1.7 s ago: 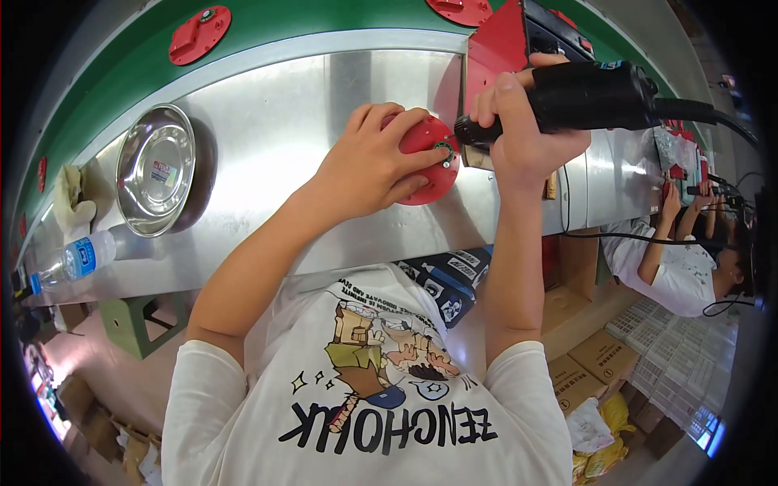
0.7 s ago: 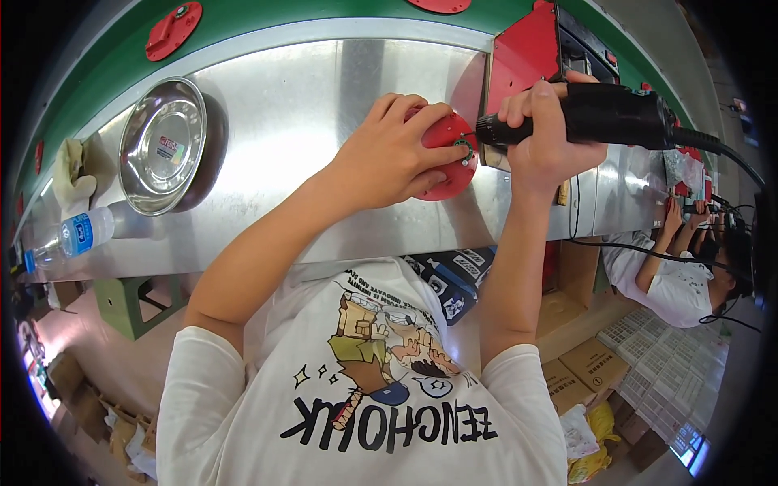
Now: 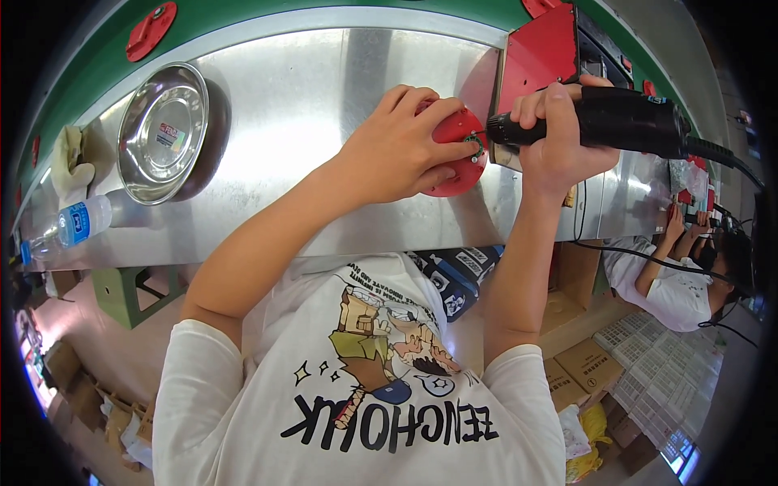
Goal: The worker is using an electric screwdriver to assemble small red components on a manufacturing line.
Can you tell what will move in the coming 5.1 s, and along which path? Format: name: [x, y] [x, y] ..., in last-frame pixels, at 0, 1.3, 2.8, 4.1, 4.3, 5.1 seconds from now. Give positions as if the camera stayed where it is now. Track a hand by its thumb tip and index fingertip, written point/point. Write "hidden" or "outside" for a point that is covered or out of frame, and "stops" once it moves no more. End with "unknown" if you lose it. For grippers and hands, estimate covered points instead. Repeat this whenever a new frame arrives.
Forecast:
black electric screwdriver: [591, 119] [671, 346] [646, 180] [579, 140] [582, 135] [689, 178]
red round plastic plate with circuit board: [445, 149] [599, 298] hidden hidden hidden hidden
red round plastic plate with circuit board: [521, 5] [521, 5] [465, 165] [456, 163] [455, 163] [461, 165]
left hand: [447, 169]/[471, 151] [540, 302]/[553, 291] [443, 158]/[473, 143] [444, 161]/[473, 143] [443, 158]/[474, 140] [449, 155]/[473, 140]
right hand: [551, 87]/[578, 73] [696, 370]/[693, 363] [596, 136]/[628, 119] [513, 122]/[541, 104] [519, 118]/[546, 102] [676, 145]/[693, 134]

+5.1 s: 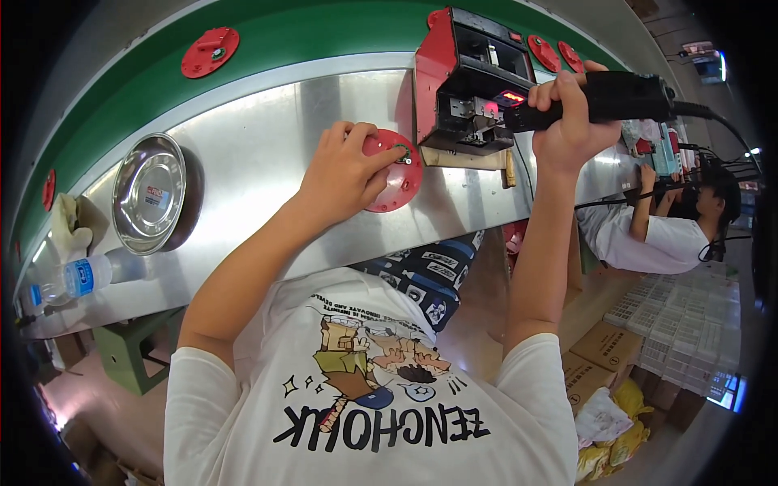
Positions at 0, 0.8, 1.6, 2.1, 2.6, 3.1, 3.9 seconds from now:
black electric screwdriver: [593, 100] [579, 100] [506, 97] [482, 98] [440, 83] [569, 253] [584, 347]
red round plastic plate with circuit board: [383, 170] [385, 169] [385, 173] [385, 175] [384, 173] [396, 210] hidden
left hand: [382, 170]/[398, 151] [382, 170]/[400, 152] [383, 178]/[404, 158] [386, 179]/[404, 159] [379, 178]/[402, 156] [386, 205]/[407, 187] [454, 175]/[462, 153]
right hand: [565, 76]/[582, 59] [547, 76]/[566, 65] [452, 86]/[469, 64] [425, 96]/[442, 77] [390, 99]/[403, 81] [528, 228]/[565, 218] [571, 329]/[592, 323]

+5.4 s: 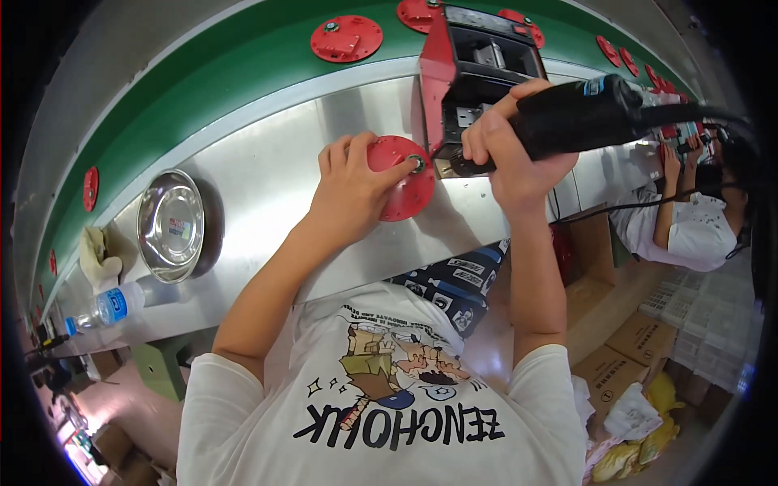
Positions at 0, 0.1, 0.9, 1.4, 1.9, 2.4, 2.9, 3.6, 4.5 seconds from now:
black electric screwdriver: [557, 122] [534, 122] [483, 121] [613, 109] [619, 131] [588, 107] [634, 129] [580, 227] [610, 229]
red round plastic plate with circuit board: [395, 177] [391, 179] [388, 179] [391, 181] [395, 178] [394, 180] [399, 180] [393, 179] [442, 183]
left hand: [384, 188]/[410, 164] [386, 188]/[411, 165] [391, 189]/[412, 166] [384, 187]/[410, 165] [384, 186]/[410, 165] [386, 187]/[411, 165] [388, 187]/[414, 165] [392, 225]/[401, 217] [487, 110]/[510, 101]
right hand: [484, 117]/[508, 89] [471, 118]/[494, 87] [420, 136]/[435, 112] [567, 80]/[589, 51] [573, 101]/[596, 72] [536, 93]/[556, 75] [588, 91]/[616, 69] [550, 214]/[572, 192] [596, 214]/[609, 199]

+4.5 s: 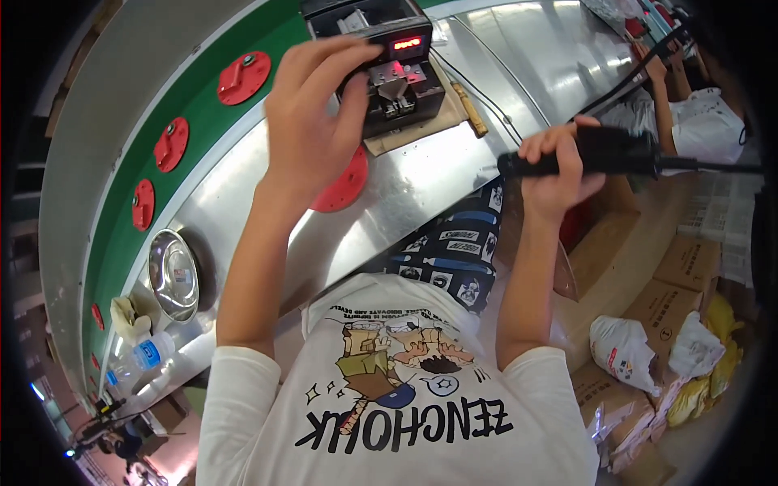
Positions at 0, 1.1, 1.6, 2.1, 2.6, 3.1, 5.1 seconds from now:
black electric screwdriver: [583, 152] [551, 56] outside [536, 108] [497, 84] [519, 16] hidden
red round plastic plate with circuit board: [333, 174] [339, 166] [344, 168] [347, 159] [350, 161] [352, 161] [383, 136]
left hand: [356, 79]/[368, 57] [323, 174]/[324, 160] [328, 171]/[329, 158] [327, 168]/[329, 153] [333, 168]/[334, 152] [337, 170]/[337, 155] [384, 139]/[374, 132]
right hand: [557, 138]/[571, 114] [551, 33]/[550, 12] outside [500, 106]/[511, 84] [468, 75]/[481, 57] outside unknown

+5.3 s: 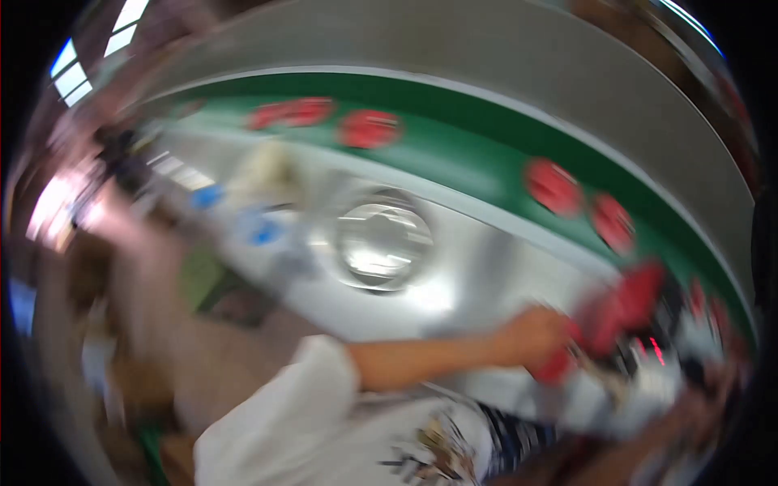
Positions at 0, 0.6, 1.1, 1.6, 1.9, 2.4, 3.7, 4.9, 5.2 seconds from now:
black electric screwdriver: hidden [729, 374] [651, 398] [648, 453] [646, 473] [702, 417] [666, 314] [668, 320] [665, 321]
red round plastic plate with circuit board: [553, 350] [567, 346] [571, 341] [574, 337] [574, 337] [574, 337] [589, 329] stops
left hand: [554, 348]/[560, 338] [558, 339]/[567, 331] [562, 337]/[573, 328] [597, 404]/[610, 396] [606, 416]/[611, 416] [658, 320]/[682, 298] [583, 335]/[599, 308] [587, 337]/[608, 308] [590, 334]/[604, 310]
right hand: [727, 373]/[719, 383] [737, 354]/[731, 350] [649, 381]/[666, 372] [654, 449]/[668, 439] [652, 477]/[669, 462] [704, 393]/[718, 388] [659, 299]/[672, 286] [667, 306]/[683, 291] [656, 305]/[674, 289]

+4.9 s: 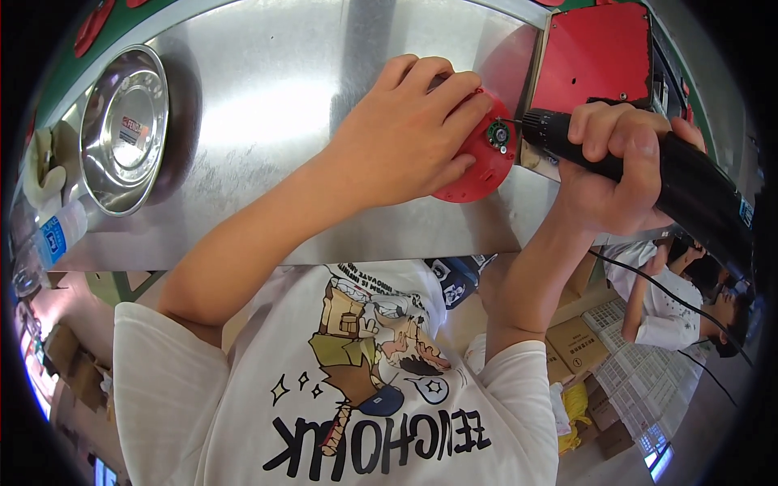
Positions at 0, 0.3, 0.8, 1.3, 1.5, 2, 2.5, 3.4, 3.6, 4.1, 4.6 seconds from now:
black electric screwdriver: [644, 164] [640, 174] [634, 151] [602, 123] [664, 231] [562, 398] [593, 350] [699, 274] [652, 245] [711, 281] [690, 297]
red round plastic plate with circuit board: [466, 145] [463, 145] [461, 144] [477, 147] [468, 134] [604, 360] hidden hidden hidden hidden hidden
red round plastic plate with circuit board: [677, 118] [677, 118] [677, 118] [677, 118] [677, 118] [677, 118] outside [450, 93] [460, 107] [467, 112] [470, 119]
left hand: [458, 155]/[490, 101] [463, 151]/[480, 105] [463, 149]/[479, 106] [462, 146]/[479, 90] [456, 129]/[472, 77] [577, 372]/[604, 369] outside [435, 112]/[493, 98] [441, 125]/[499, 112] [454, 116]/[499, 99] [460, 120]/[502, 101]
right hand: [643, 130]/[682, 109] [612, 121]/[663, 96] [590, 114]/[641, 90] [538, 88]/[575, 68] [654, 207]/[679, 199] [571, 384]/[577, 388] [596, 329]/[607, 331] [690, 244]/[709, 231] [638, 220]/[655, 209] [716, 249]/[730, 246] [693, 275]/[706, 264]

